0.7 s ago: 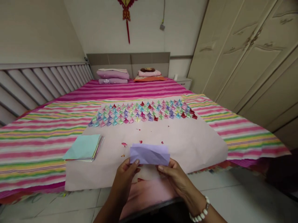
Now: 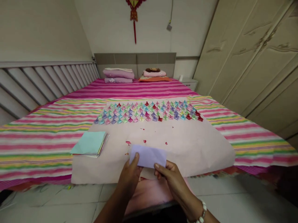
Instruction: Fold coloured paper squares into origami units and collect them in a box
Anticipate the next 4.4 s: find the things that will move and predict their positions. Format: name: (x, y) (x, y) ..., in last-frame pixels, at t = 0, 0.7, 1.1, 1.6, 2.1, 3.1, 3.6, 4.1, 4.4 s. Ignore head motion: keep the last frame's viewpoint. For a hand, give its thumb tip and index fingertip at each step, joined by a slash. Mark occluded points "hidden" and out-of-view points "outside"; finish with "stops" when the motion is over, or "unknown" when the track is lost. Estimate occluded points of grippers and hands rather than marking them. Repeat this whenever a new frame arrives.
lavender paper square: (148, 157) (147, 156) (147, 159) (145, 160) (145, 160) (145, 158) (147, 158) (155, 168) (156, 165)
left hand: (144, 160)/(144, 154) (144, 154)/(148, 151) (142, 154)/(149, 158) (147, 158)/(149, 160) (145, 158)/(148, 160) (152, 167)/(151, 164) (149, 164)/(149, 161) (155, 173)/(151, 165) (151, 169)/(146, 167)
right hand: (155, 163)/(156, 171) (158, 160)/(157, 162) (157, 161)/(159, 164) (158, 161)/(156, 153) (158, 174)/(151, 163) (155, 165)/(158, 167) (151, 169)/(154, 166) (155, 166)/(153, 160) (156, 155)/(154, 157)

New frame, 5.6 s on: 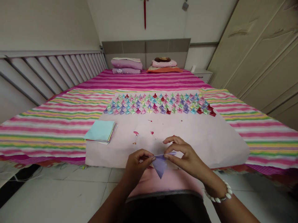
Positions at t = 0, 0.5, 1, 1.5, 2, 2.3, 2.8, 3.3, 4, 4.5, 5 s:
lavender paper square: (160, 163) (160, 168) (159, 156) (160, 152) (161, 156) (160, 154) (161, 157) (162, 160) (162, 158) (160, 156) (156, 154)
left hand: (155, 158)/(154, 159) (155, 160)/(153, 163) (151, 151)/(151, 157) (152, 152)/(152, 156) (155, 158)/(152, 163) (156, 157)/(154, 160) (155, 155)/(152, 161) (156, 158)/(154, 164) (157, 157)/(155, 161) (156, 150)/(159, 152) (159, 156)/(159, 149)
right hand: (165, 155)/(164, 157) (161, 156)/(165, 160) (174, 146)/(166, 138) (159, 154)/(158, 149) (158, 155)/(161, 157) (158, 153)/(165, 157) (167, 142)/(167, 156) (164, 146)/(165, 154) (163, 153)/(160, 149) (161, 151)/(158, 152) (162, 155)/(154, 151)

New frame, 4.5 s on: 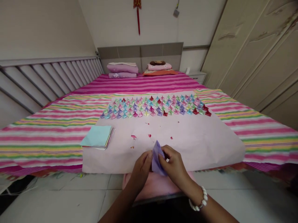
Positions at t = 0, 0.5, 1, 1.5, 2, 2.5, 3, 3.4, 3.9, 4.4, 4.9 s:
lavender paper square: (158, 159) (154, 157) (152, 157) (152, 156) (158, 161) (158, 159) (157, 160) (161, 157) (159, 151) (159, 154) (158, 159)
left hand: (153, 153)/(156, 155) (156, 160)/(157, 152) (155, 159)/(158, 154) (155, 158)/(157, 150) (157, 162)/(158, 152) (153, 156)/(156, 151) (154, 150)/(154, 154) (156, 158)/(153, 162) (158, 157)/(159, 155) (156, 160)/(156, 152) (158, 160)/(158, 156)
right hand: (159, 154)/(155, 156) (159, 158)/(151, 154) (160, 159)/(150, 153) (161, 160)/(151, 153) (167, 159)/(159, 155) (165, 153)/(162, 147) (157, 157)/(158, 157) (163, 149)/(165, 151) (160, 154)/(161, 157) (160, 157)/(162, 160) (158, 161)/(159, 160)

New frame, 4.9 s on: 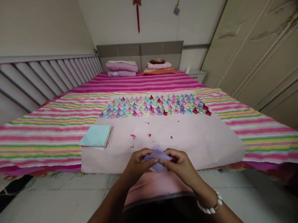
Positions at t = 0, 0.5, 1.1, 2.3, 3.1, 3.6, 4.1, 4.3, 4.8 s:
lavender paper square: (158, 159) (158, 157) (157, 158) (152, 155) (158, 164) (160, 167) (159, 169) stops
left hand: (158, 160)/(159, 156) (155, 160)/(160, 157) (150, 162)/(162, 158) (155, 154)/(153, 158) (158, 155)/(161, 151) (156, 155)/(158, 154) (155, 155)/(158, 155) (155, 156)/(157, 155) (156, 160)/(154, 150)
right hand: (158, 161)/(160, 160) (163, 159)/(160, 147) (163, 156)/(161, 149) (160, 156)/(164, 155) (161, 154)/(160, 159) (159, 157)/(157, 159) (160, 159)/(155, 161) (159, 159)/(154, 160) (158, 161)/(153, 163)

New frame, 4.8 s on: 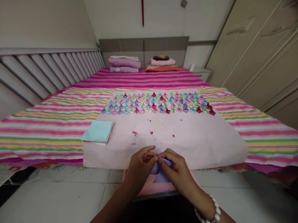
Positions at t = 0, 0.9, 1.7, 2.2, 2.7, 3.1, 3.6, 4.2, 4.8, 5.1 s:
lavender paper square: (161, 169) (159, 162) (158, 155) (155, 155) (158, 152) (156, 147) (161, 150) (161, 158) (164, 166) (164, 159)
left hand: (158, 157)/(156, 148) (151, 145)/(149, 139) (161, 157)/(156, 144) (159, 155)/(157, 158) (152, 148)/(155, 157) (155, 153)/(157, 153) (153, 154)/(158, 150) (159, 160)/(156, 144) (159, 164)/(163, 163) (160, 162)/(163, 162)
right hand: (160, 159)/(155, 161) (162, 153)/(165, 157) (163, 151)/(166, 154) (162, 151)/(165, 159) (163, 151)/(166, 157) (162, 150)/(165, 150) (161, 155)/(159, 151) (164, 160)/(163, 161) (172, 166)/(166, 166) (166, 161)/(166, 162)

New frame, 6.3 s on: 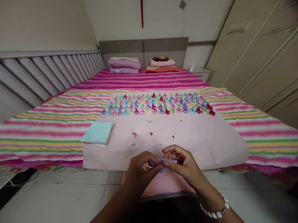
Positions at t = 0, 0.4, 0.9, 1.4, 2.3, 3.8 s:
lavender paper square: (163, 163) (160, 164) (155, 162) (155, 160) (156, 160) (159, 156)
left hand: (161, 165)/(158, 168) (163, 167)/(158, 154) (160, 161)/(159, 159) (159, 159)/(159, 156) (156, 158)/(151, 145) (154, 154)/(155, 162)
right hand: (164, 162)/(165, 157) (162, 158)/(163, 164) (164, 159)/(165, 162) (162, 156)/(165, 162) (163, 162)/(164, 159) (162, 151)/(160, 157)

